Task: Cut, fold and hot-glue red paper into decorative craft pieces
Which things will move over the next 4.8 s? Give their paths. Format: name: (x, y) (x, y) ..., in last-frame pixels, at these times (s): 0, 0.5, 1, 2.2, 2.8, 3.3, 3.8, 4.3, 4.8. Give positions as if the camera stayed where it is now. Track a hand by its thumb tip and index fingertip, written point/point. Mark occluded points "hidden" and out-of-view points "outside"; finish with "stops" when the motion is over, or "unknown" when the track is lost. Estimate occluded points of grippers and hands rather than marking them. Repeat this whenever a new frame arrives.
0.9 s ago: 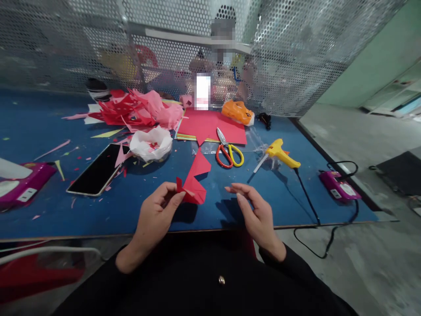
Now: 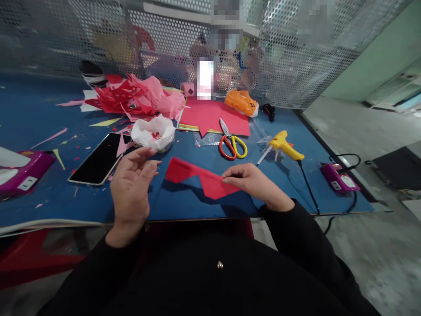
red folded paper glasses cutout: (201, 178) (210, 166) (209, 174) (206, 169) stops
left hand: (156, 163)/(150, 150) (208, 188)/(214, 186) (205, 192)/(209, 195) (201, 189)/(199, 194) (201, 189)/(199, 194) (208, 199)/(214, 191) (211, 210)/(214, 191) (200, 213)/(202, 197) (204, 195)/(202, 183)
right hand: (222, 180)/(222, 183) (219, 181)/(217, 177) (220, 191)/(212, 190) (216, 187)/(217, 192) (215, 188)/(218, 192) (215, 188)/(218, 190) (216, 208)/(210, 189) (216, 211)/(208, 192) (223, 208)/(217, 182)

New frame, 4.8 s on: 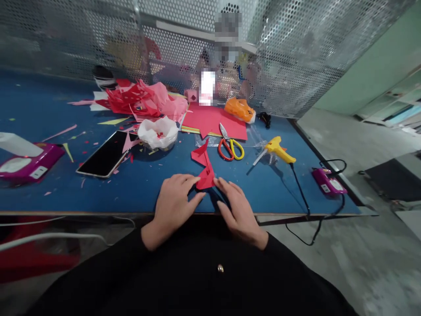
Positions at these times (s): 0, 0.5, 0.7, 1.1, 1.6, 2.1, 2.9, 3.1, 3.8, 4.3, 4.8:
red folded paper glasses cutout: (205, 167) (206, 164) (200, 148) (189, 144) (189, 156) (197, 164) (186, 145) (179, 135) (176, 139) (176, 148) (176, 148)
yellow hot glue gun: (278, 149) (278, 149) (278, 149) (278, 149) (278, 149) (278, 149) (273, 147) (273, 146) (232, 130) (217, 124) (214, 143)
left hand: (203, 190)/(201, 180) (214, 182)/(210, 186) (200, 158)/(196, 161) (159, 134)/(159, 130) (147, 141)/(133, 131) (190, 158)/(193, 160) (182, 140)/(183, 143) (180, 129)/(179, 131) (185, 126)/(183, 129) (182, 132)/(180, 133) (184, 132)/(185, 136)
right hand: (220, 202)/(215, 178) (232, 181)/(234, 173) (239, 168)/(236, 167) (224, 140)/(219, 132) (214, 150)/(208, 141) (206, 159)/(201, 148) (274, 155)/(275, 154) (274, 153)/(274, 151) (226, 136)/(222, 134) (207, 134)/(208, 129) (206, 155)/(201, 149)

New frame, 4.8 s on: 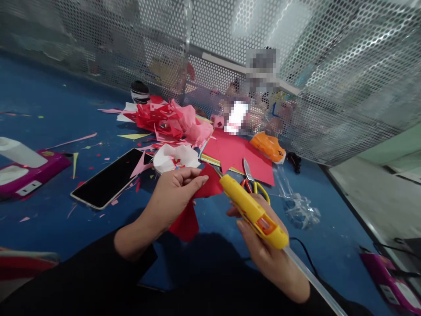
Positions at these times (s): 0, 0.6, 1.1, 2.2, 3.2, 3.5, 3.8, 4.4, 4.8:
red folded paper glasses cutout: (197, 195) (200, 198) (199, 199) (200, 200) (201, 199) (202, 199) (205, 201) (198, 216) (160, 201)
yellow hot glue gun: (254, 212) (248, 214) (248, 213) (249, 212) (258, 207) (264, 190) (289, 187) (305, 199) (310, 208)
left hand: (213, 177)/(210, 179) (217, 182)/(216, 185) (216, 184)/(217, 184) (217, 182)/(216, 186) (216, 185)/(215, 185) (217, 184)/(212, 184) (222, 187)/(214, 185) (215, 196)/(211, 195) (167, 179)/(166, 176)
right hand: (236, 220)/(232, 210) (238, 217)/(238, 217) (238, 217)/(239, 214) (236, 216)/(241, 219) (243, 212)/(245, 209) (254, 198)/(250, 208) (291, 198)/(290, 189) (308, 208)/(306, 211) (308, 203)/(307, 195)

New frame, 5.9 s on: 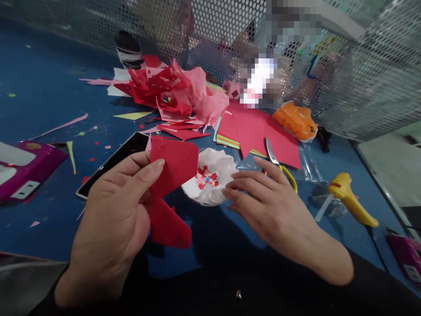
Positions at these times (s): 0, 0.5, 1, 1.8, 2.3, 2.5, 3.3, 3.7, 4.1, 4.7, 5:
red folded paper glasses cutout: (169, 186) (159, 176) (161, 179) (161, 180) (171, 190) (199, 197) (273, 214) (268, 224) (265, 227) (265, 230) (268, 227)
small pink paper square: hidden hidden hidden hidden (236, 170) (262, 181) (306, 195) (292, 199) (282, 203) (284, 207) (296, 203)
left hand: (165, 157)/(164, 150) (146, 155)/(147, 146) (149, 156)/(145, 152) (153, 155)/(152, 149) (172, 157)/(165, 146) (208, 168)/(193, 155) (285, 197)/(264, 182) (288, 210)/(283, 205) (283, 205)/(283, 209) (282, 210)/(280, 213) (283, 212)/(282, 217)
right hand: (234, 197)/(224, 196) (213, 171)/(218, 179) (208, 170)/(215, 177) (210, 166)/(212, 172) (237, 169)/(233, 171) (267, 184)/(262, 185) (311, 197)/(302, 198) (297, 200)/(293, 202) (288, 203)/(284, 207) (285, 203)/(289, 212) (298, 199)/(299, 209)

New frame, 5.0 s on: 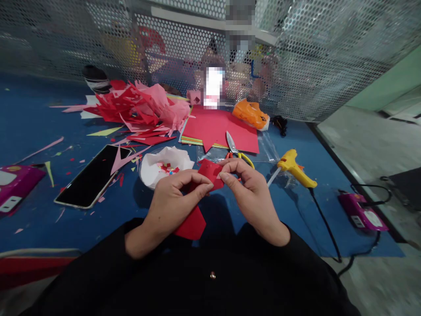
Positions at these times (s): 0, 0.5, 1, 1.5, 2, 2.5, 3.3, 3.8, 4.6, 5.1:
red folded paper glasses cutout: (200, 197) (196, 201) (195, 206) (196, 206) (197, 204) (198, 201) (198, 204) (198, 206) (197, 206) (190, 202)
small pink paper square: (219, 176) (216, 177) (210, 176) (211, 176) (209, 176) (211, 174) (210, 177) (209, 179) (208, 180) (195, 173)
left hand: (211, 184)/(212, 188) (209, 177)/(203, 173) (209, 182)/(212, 178) (210, 182)/(213, 180) (209, 181)/(210, 179) (212, 179)/(210, 178) (216, 178)/(214, 182) (214, 171)/(211, 187) (213, 172)/(209, 189) (210, 188)/(203, 189)
right hand: (221, 172)/(221, 179) (220, 173)/(220, 181) (215, 173)/(217, 179) (216, 173)/(218, 180) (225, 171)/(225, 169) (223, 180)/(226, 168) (223, 185)/(225, 173) (221, 186)/(224, 173) (222, 186)/(223, 174) (285, 164)/(292, 150)

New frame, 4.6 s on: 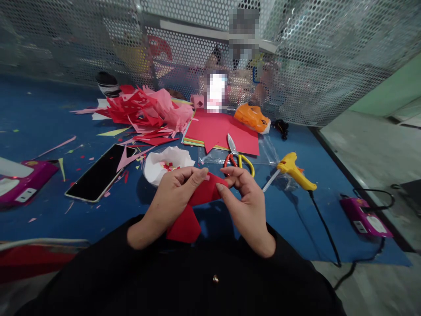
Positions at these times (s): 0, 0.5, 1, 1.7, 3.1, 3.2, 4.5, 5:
red folded paper glasses cutout: (195, 202) (190, 198) (185, 196) (183, 191) (181, 187) stops
yellow hot glue gun: (294, 170) (294, 170) (289, 166) (246, 191) (227, 205) stops
small pink paper square: (207, 177) (195, 170) (195, 164) (189, 161) stops
left hand: (211, 169)/(208, 186) (209, 185)/(202, 187) (203, 183)/(198, 188) (197, 179)/(195, 180) (193, 176)/(193, 180) stops
right hand: (220, 184)/(222, 172) (283, 165)/(290, 152) (293, 177)/(292, 171) (232, 199)/(226, 189) (214, 204)/(218, 205) (213, 203)/(219, 206) (214, 205)/(220, 207) (215, 204)/(222, 209)

